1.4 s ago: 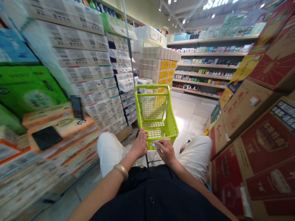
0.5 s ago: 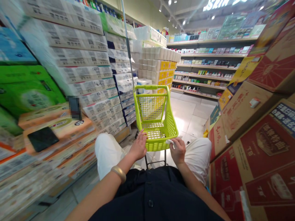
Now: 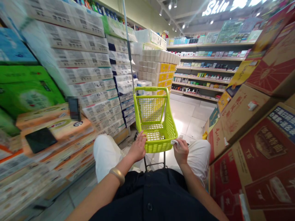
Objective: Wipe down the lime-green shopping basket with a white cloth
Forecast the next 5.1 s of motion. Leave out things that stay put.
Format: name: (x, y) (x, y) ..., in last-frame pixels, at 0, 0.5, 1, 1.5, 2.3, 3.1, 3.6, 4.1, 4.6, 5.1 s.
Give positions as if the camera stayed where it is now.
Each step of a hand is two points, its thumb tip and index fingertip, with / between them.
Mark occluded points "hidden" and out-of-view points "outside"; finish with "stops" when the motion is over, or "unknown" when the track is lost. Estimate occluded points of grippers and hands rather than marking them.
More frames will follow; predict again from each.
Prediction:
white cloth: (175, 142) (164, 141) (164, 141) (163, 140) (161, 128) (145, 146) (144, 147) (145, 145) (147, 143) (150, 141)
left hand: (142, 149)/(148, 142) (141, 149)/(147, 141) (140, 149)/(146, 141) (135, 146)/(142, 140) (147, 151)/(144, 150) (142, 152)/(140, 150) stops
right hand: (175, 143)/(173, 141) (166, 145)/(163, 140) (168, 143)/(163, 140) (166, 143)/(162, 140) (162, 130)/(157, 128) (147, 151)/(139, 148) (144, 152)/(138, 150) (146, 149)/(140, 147) (148, 146)/(143, 144) (150, 145)/(146, 142)

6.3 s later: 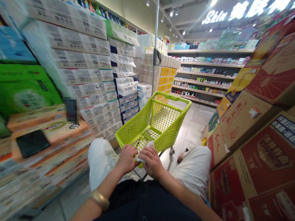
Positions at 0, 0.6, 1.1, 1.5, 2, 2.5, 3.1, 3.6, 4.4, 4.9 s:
white cloth: (143, 155) (144, 153) (145, 151) (147, 150) (148, 147) (151, 144) (150, 143) (162, 131) (155, 135) (169, 128)
left hand: (141, 159)/(137, 158) (141, 159)/(137, 158) (141, 159)/(137, 158) (141, 159)/(137, 158) (141, 159)/(138, 159) (141, 160)/(138, 159) (140, 154)/(135, 159) (126, 144)/(123, 152) (146, 146)/(145, 142) (144, 146)/(144, 142)
right hand: (144, 161)/(137, 158) (146, 158)/(139, 155) (147, 156)/(140, 153) (148, 153)/(142, 150) (149, 151)/(144, 149) (152, 148)/(147, 147) (151, 146)/(148, 145) (162, 134)/(157, 132) (156, 139)/(151, 135) (168, 131)/(164, 128)

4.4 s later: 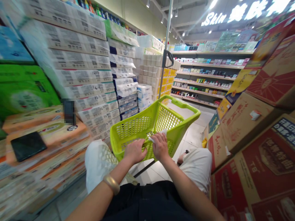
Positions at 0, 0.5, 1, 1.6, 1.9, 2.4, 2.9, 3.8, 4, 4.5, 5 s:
white cloth: (154, 137) (169, 130) (163, 133) (151, 139) (168, 130) (152, 138) (153, 138) (148, 140) (166, 132) (149, 140) (151, 139)
right hand: (155, 141)/(150, 137) (168, 133)/(164, 130) (164, 136)/(159, 134) (151, 142)/(146, 140) (168, 132)/(164, 130) (152, 141)/(148, 139) (152, 141)/(148, 138) (149, 143)/(144, 141) (166, 134)/(162, 132) (151, 143)/(146, 141) (151, 142)/(147, 140)

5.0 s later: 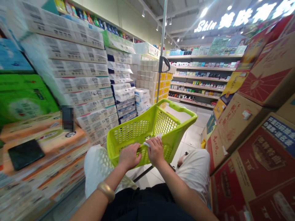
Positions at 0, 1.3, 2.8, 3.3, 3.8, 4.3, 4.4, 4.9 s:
lime-green shopping basket cart: (147, 136) (147, 136) (147, 137) (146, 137) (150, 138) (153, 135) (155, 134) (156, 126)
white cloth: (150, 142) (153, 145) (174, 130) (192, 124) (191, 136) (188, 135) (186, 136) (162, 143)
left hand: (139, 154)/(140, 148) (139, 153)/(140, 148) (136, 153)/(138, 148) (130, 143)/(131, 142) (147, 152)/(148, 137) (148, 148)/(150, 133) (146, 146)/(149, 131) (159, 143)/(163, 127)
right hand: (150, 145)/(145, 143) (154, 148)/(149, 144) (177, 131)/(172, 130) (193, 125)/(190, 126) (193, 136)/(189, 136) (190, 136)/(186, 136) (189, 137)/(185, 136) (165, 146)/(157, 141)

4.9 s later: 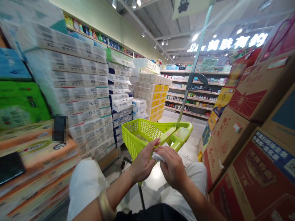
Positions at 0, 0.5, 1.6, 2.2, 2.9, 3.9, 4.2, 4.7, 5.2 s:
white cloth: (159, 157) (171, 135) (152, 132) (154, 137) (155, 140) (147, 135) (157, 130) (150, 134) (162, 136)
left hand: (156, 157)/(160, 140) (148, 140)/(146, 150) (140, 134)/(138, 140) (140, 134)/(138, 139) (141, 135)/(139, 142) (144, 135)/(141, 142) stops
right hand: (162, 160)/(153, 155) (175, 137)/(170, 133) (147, 130)/(152, 136) (142, 149)/(143, 138) (150, 150)/(147, 142) (148, 135)/(146, 136) (156, 128)/(158, 135) (150, 133)/(150, 135) (163, 140)/(159, 136)

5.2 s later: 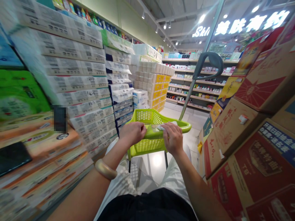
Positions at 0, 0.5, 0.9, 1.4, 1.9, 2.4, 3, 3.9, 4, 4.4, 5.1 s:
white cloth: (164, 127) (171, 126) (185, 123) (159, 129) (162, 124) (159, 121) (155, 123) (158, 124) (162, 124) (162, 127) (179, 123)
right hand: (165, 131)/(161, 127) (174, 128)/(170, 125) (188, 124)/(183, 122) (150, 141)/(147, 132) (151, 129)/(148, 127) (157, 119)/(158, 127) (155, 121)/(156, 127) (159, 127)/(155, 124) (165, 125)/(160, 123) (162, 134)/(157, 127) (182, 123)/(177, 123)

